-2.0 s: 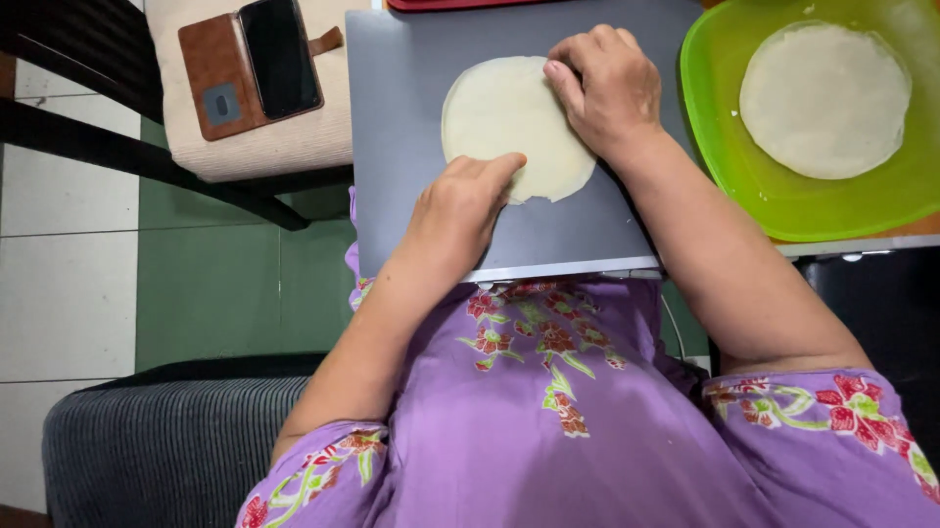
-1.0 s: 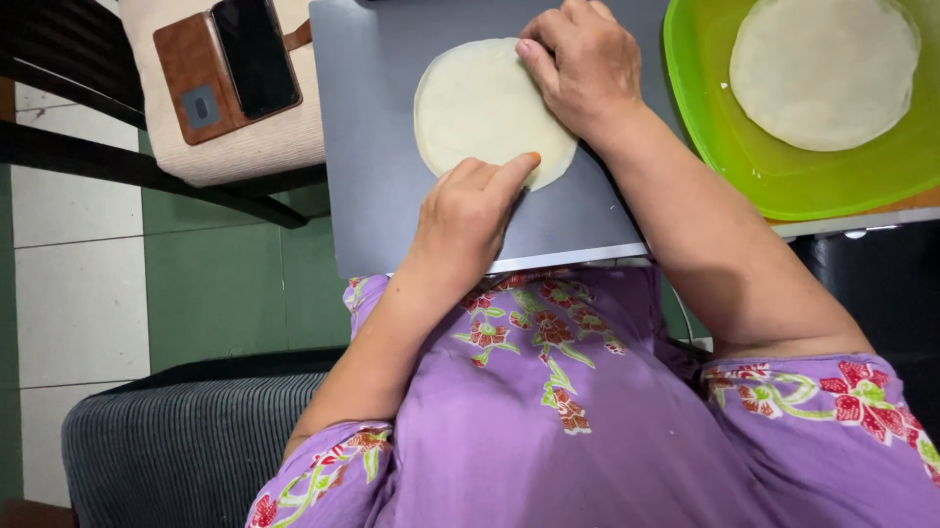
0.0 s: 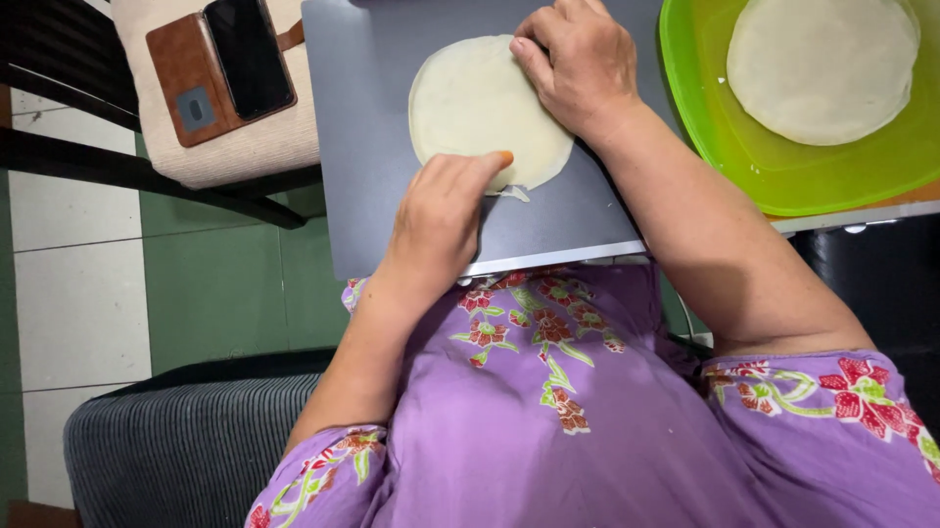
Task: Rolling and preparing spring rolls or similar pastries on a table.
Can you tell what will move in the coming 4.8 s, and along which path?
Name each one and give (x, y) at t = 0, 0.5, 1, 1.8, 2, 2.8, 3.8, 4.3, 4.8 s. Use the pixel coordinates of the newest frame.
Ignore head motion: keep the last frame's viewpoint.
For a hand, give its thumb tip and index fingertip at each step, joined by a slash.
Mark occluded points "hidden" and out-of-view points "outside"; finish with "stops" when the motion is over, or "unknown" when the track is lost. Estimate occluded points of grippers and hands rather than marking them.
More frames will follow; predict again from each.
left hand: (479, 197)/(504, 151) (510, 215)/(538, 185) (514, 202)/(545, 168) (521, 191)/(541, 153) (520, 191)/(540, 153) (499, 199)/(538, 142) (525, 198)/(555, 160) (527, 191)/(562, 146) (468, 186)/(508, 126)

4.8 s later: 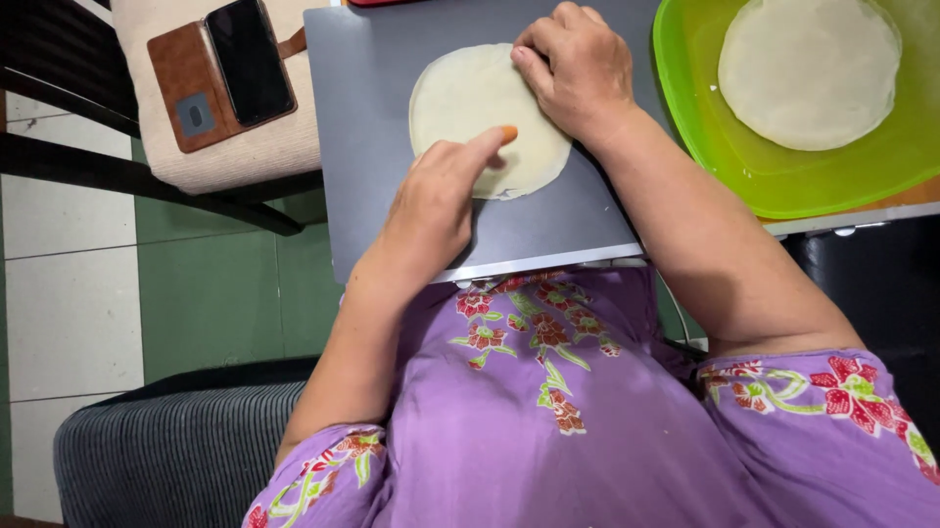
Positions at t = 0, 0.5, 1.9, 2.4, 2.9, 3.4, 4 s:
left hand: (469, 188)/(508, 128) (483, 208)/(520, 167) (505, 194)/(513, 159) (505, 198)/(512, 160) (504, 197)/(519, 165) (511, 201)/(519, 165) (499, 185)/(506, 161)

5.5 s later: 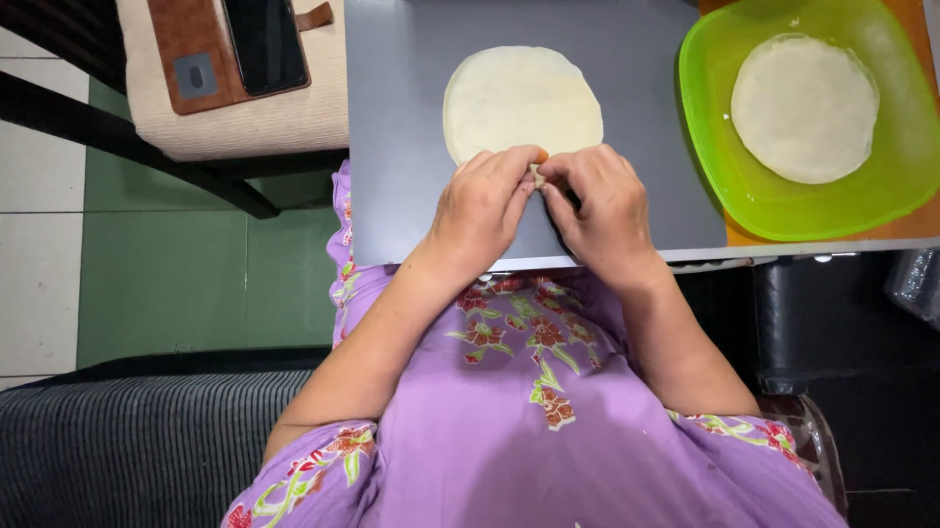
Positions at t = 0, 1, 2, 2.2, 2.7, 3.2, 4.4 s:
left hand: (531, 181)/(538, 158) (529, 188)/(542, 138) (525, 186)/(541, 148) (530, 195)/(545, 158) (527, 192)/(540, 153) (526, 188)/(539, 150) (514, 186)/(532, 150)
right hand: (543, 186)/(549, 173) (570, 186)/(550, 170) (551, 195)/(555, 184) (550, 200)/(549, 185) (550, 189)/(548, 177) (559, 184)/(560, 180) (571, 180)/(562, 181)

